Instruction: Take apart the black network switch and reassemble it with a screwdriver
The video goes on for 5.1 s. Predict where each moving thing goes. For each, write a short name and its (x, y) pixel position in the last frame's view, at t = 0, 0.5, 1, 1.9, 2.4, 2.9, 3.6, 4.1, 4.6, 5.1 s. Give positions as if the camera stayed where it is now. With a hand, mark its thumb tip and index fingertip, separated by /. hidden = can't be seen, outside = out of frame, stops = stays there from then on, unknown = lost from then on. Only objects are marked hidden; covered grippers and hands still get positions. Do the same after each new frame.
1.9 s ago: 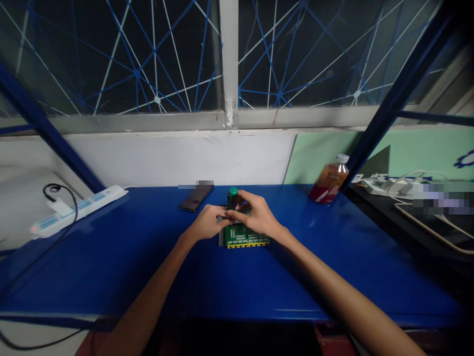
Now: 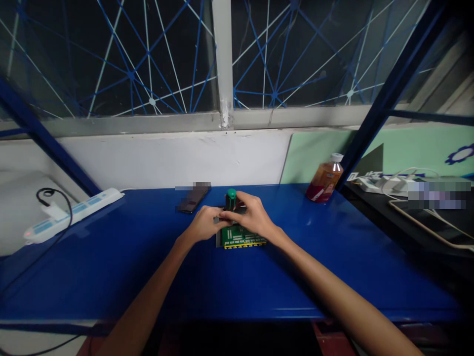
green and black screwdriver: (231, 204) (229, 203) (230, 203) (281, 207) stops
black switch base with green circuit board and yellow ports: (241, 236) (241, 236) (241, 236) (242, 235) (242, 234) (242, 234) (247, 225) (249, 215) (247, 199) (241, 203)
left hand: (231, 222)/(229, 225) (229, 221)/(230, 227) (229, 223)/(228, 229) (222, 223)/(221, 222) (221, 225)/(221, 226) (220, 222)/(222, 227) (225, 218)/(220, 231) (226, 217)/(226, 221) (225, 203)/(225, 209) (224, 213)/(221, 214)
right hand: (225, 212)/(231, 208) (229, 212)/(233, 212) (227, 213)/(232, 213) (271, 200)/(285, 210) (271, 207)/(284, 214) (275, 204)/(288, 210) (277, 200)/(282, 205) (269, 220)/(272, 219) (267, 197)/(272, 205) (252, 212)/(258, 197)

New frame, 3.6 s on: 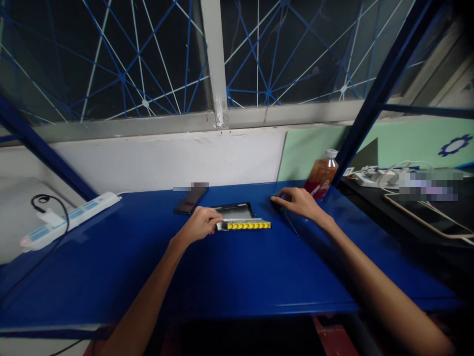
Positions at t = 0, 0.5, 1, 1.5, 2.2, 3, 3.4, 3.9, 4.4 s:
black switch base with green circuit board and yellow ports: (244, 224) (246, 214) (243, 199) (237, 203) (231, 214) stops
black metal switch cover: (234, 211) (234, 211) (234, 211) (234, 211) (230, 208) (226, 206) stops
left hand: (222, 218)/(218, 231) (223, 217)/(224, 221) (221, 203)/(221, 210) (221, 213)/(218, 214) (216, 229)/(205, 237) (214, 227)/(204, 238) (213, 224)/(205, 236) stops
right hand: (273, 198)/(279, 202) (265, 219)/(269, 217) (262, 196)/(268, 203) (249, 211)/(255, 196) (243, 223)/(256, 216) (241, 223)/(256, 217) (241, 222)/(256, 218) (246, 220)/(256, 222) (248, 219)/(256, 225)

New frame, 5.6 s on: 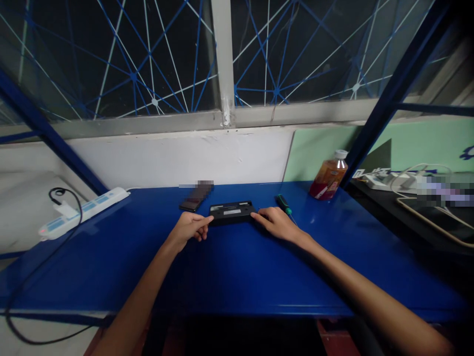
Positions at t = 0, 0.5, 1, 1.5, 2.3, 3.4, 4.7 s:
black switch base with green circuit board and yellow ports: (232, 213) (232, 214) (232, 215) (232, 215) (232, 215) (234, 217) (231, 223)
left hand: (215, 218)/(207, 231) (215, 222)/(207, 235) (216, 226)/(209, 229) (216, 232)/(216, 212) (215, 229)/(215, 211) (219, 232)/(219, 212) (214, 238)/(215, 218)
right hand: (253, 214)/(263, 227) (252, 216)/(262, 228) (251, 220)/(260, 225) (247, 228)/(249, 203) (247, 228)/(249, 205) (250, 230)/(249, 207) (246, 237)/(249, 215)

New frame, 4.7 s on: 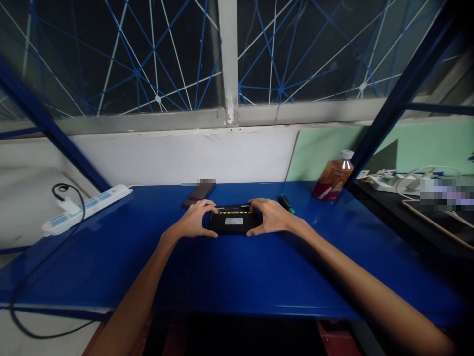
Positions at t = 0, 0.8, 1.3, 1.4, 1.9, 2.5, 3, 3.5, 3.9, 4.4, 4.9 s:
right hand: (249, 236)/(252, 214) (248, 235)/(250, 212) (250, 235)/(252, 213) (251, 235)/(252, 213) (251, 236)/(250, 214) (256, 237)/(255, 213) (260, 235)/(259, 211) (262, 236)/(259, 212) (263, 238)/(258, 214) (263, 235)/(258, 210) (262, 233)/(259, 210)

